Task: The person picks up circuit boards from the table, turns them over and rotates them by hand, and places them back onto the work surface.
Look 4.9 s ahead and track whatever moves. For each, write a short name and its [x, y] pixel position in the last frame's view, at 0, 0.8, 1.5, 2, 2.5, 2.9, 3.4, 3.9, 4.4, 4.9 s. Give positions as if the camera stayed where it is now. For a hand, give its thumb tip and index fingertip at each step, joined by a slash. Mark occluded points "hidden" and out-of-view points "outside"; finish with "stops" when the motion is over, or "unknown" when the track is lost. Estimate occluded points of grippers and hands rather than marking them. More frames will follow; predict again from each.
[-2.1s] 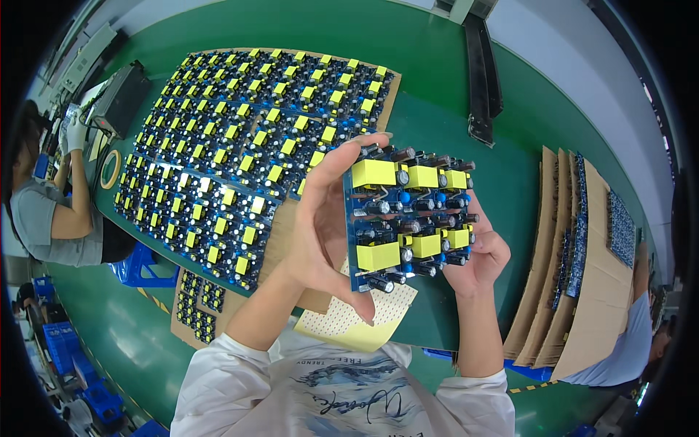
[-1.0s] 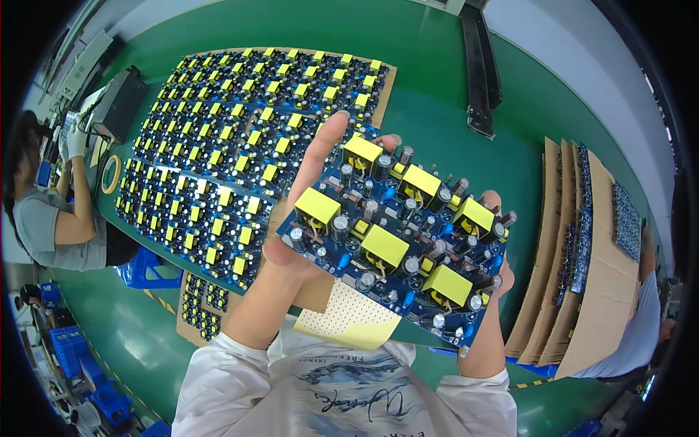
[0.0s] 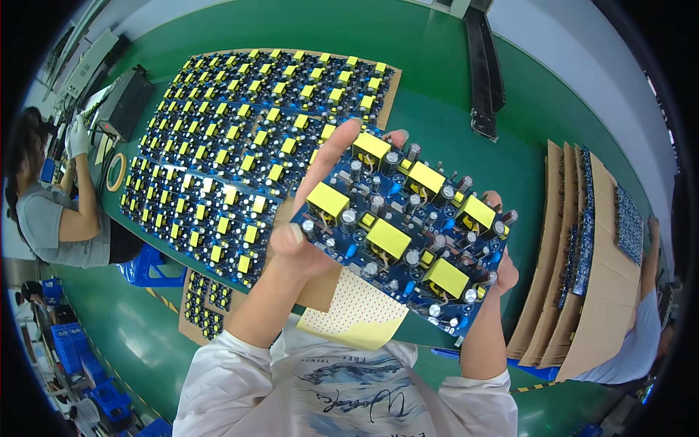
blue circuit board panel with six yellow transformers: [404, 224] [399, 235] [402, 212] [436, 194] [446, 171] [443, 171] [414, 182] [428, 219] [426, 223] [428, 233]
left hand: [294, 241]/[355, 115] [306, 332]/[325, 119] [286, 152]/[373, 144] [339, 151]/[387, 169] [369, 176]/[373, 172] [358, 169]/[364, 161] [331, 159]/[369, 151] [370, 280]/[339, 111] [379, 296]/[337, 110] [382, 318]/[346, 138]
right hand: [497, 264]/[482, 208] [492, 260]/[472, 205] [437, 226]/[472, 199] [446, 216]/[473, 197] [477, 205]/[479, 185] [469, 210]/[479, 183] [449, 218]/[458, 187] [484, 207]/[510, 163] [477, 209]/[505, 152] [495, 204]/[514, 154]

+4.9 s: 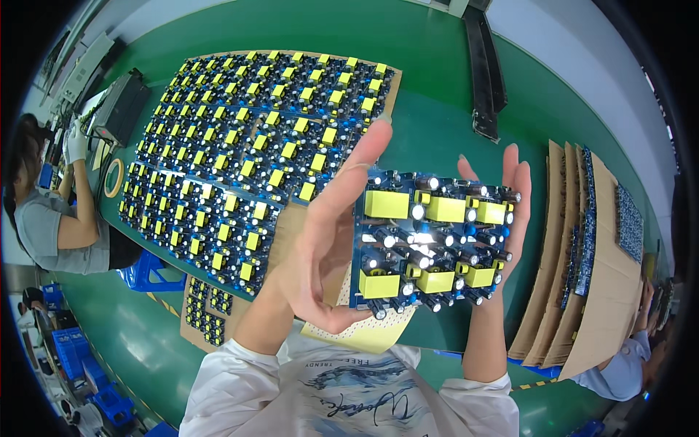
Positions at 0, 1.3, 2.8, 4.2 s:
blue circuit board panel with six yellow transformers: [435, 240] [444, 182] [371, 300] [309, 250]
left hand: [390, 327]/[354, 149] [391, 190]/[391, 166] [340, 350]/[369, 281] [332, 290]/[296, 252]
right hand: [500, 208]/[519, 158] [461, 202]/[462, 183] [449, 261]/[411, 232] [359, 274]/[352, 243]

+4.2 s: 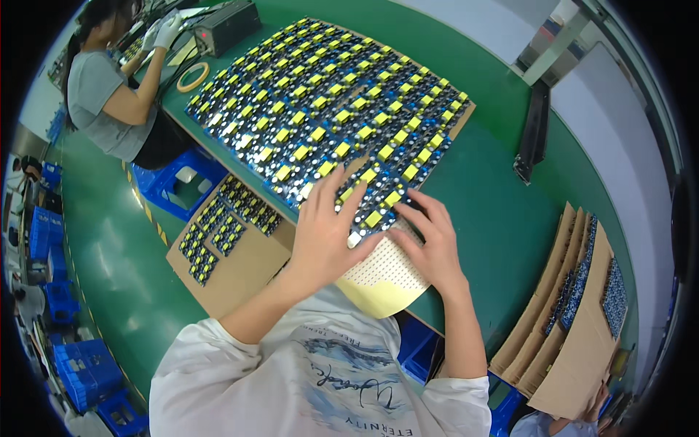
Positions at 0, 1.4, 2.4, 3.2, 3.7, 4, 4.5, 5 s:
blue circuit board panel with six yellow transformers: [612, 297] [612, 297] [614, 292] [612, 284] [449, 244] [474, 201] [463, 161] [455, 166]
left hand: [374, 237]/[364, 190] [341, 244]/[342, 219] [355, 224]/[366, 221] [360, 231]/[370, 227] [412, 266]/[414, 170] [444, 264]/[442, 124] [438, 151]/[421, 113] [425, 142]/[414, 121]
right hand: [397, 236]/[404, 207] [359, 257]/[377, 211] [600, 307]/[612, 303] [633, 311]/[631, 302] [519, 226]/[502, 216] [538, 208]/[502, 180] [524, 218]/[507, 177] [509, 210]/[489, 182]

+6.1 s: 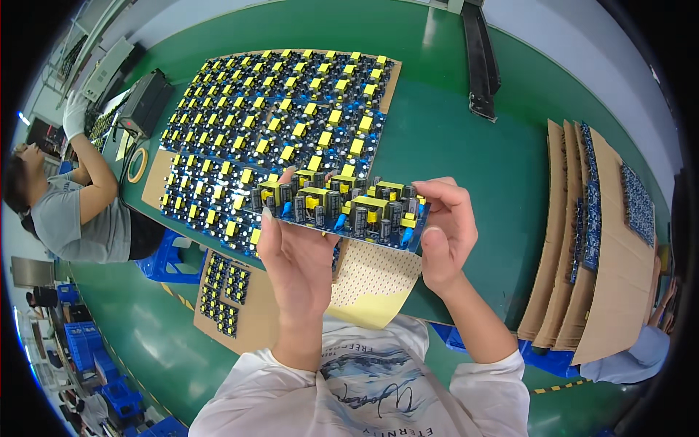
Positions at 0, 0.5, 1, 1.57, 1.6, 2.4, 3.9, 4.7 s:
left hand: [256, 213]/[291, 167] [256, 220]/[282, 167] [258, 217]/[294, 164] [268, 202]/[321, 164] [267, 201]/[322, 166] [267, 225]/[281, 174] [281, 257]/[264, 161] [321, 258]/[261, 168]
right hand: [415, 235]/[421, 183] [430, 241]/[423, 185] [436, 231]/[425, 179] [413, 238]/[421, 184] [413, 237]/[421, 183] [437, 253]/[414, 157] [438, 277]/[438, 147] [462, 229]/[417, 140]

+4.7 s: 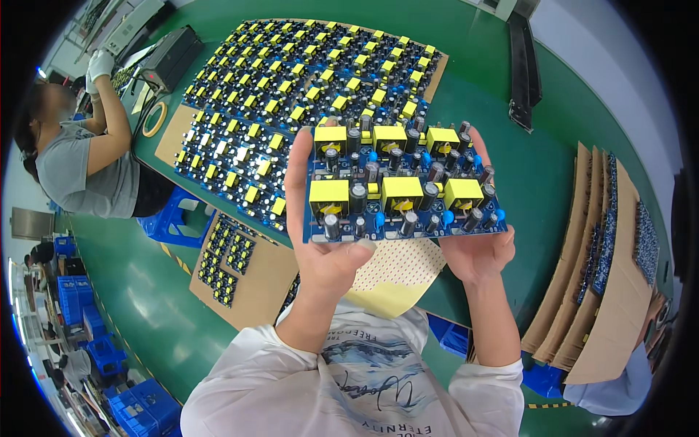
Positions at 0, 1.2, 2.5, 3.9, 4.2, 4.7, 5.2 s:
blue circuit board panel with six yellow transformers: [400, 184] [390, 214] [384, 177] [413, 189] [414, 183] [404, 182] [365, 215]
left hand: [373, 239]/[304, 133] [289, 227]/[278, 131] [329, 187]/[316, 160] [351, 242]/[308, 147] [375, 240]/[325, 163] [355, 244]/[311, 148] [239, 249]/[285, 128]
right hand: [511, 231]/[466, 135] [507, 258]/[456, 134] [503, 202]/[447, 160] [530, 215]/[462, 141] [524, 195]/[461, 137] [523, 206]/[451, 142] [496, 308]/[470, 153]

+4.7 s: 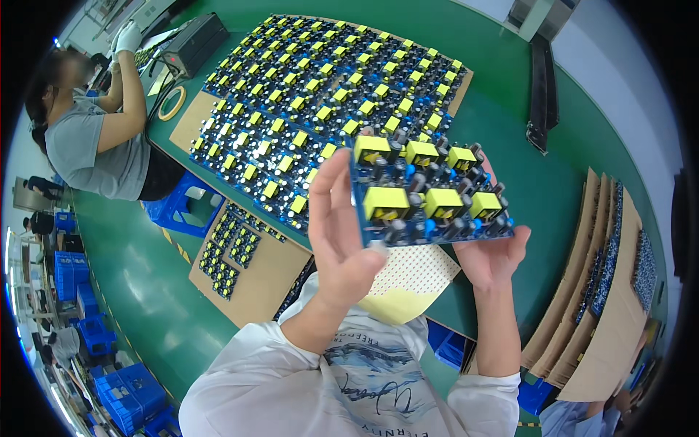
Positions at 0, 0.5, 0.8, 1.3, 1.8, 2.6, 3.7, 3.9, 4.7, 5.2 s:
blue circuit board panel with six yellow transformers: [433, 193] [399, 221] [399, 219] [398, 222] [392, 221] [408, 220] [441, 228] [444, 223] [447, 246] [445, 247]
left hand: [387, 249]/[345, 149] [270, 244]/[322, 126] [283, 210]/[336, 124] [272, 221]/[324, 134] [264, 262]/[305, 142] unknown
right hand: [539, 226]/[474, 158] [508, 319]/[495, 172] [499, 331]/[492, 173] [490, 330]/[500, 183] [491, 327]/[502, 175] [506, 287]/[486, 153] [538, 277]/[492, 151] [545, 260]/[491, 151] [540, 288]/[504, 159] [542, 299]/[503, 171]

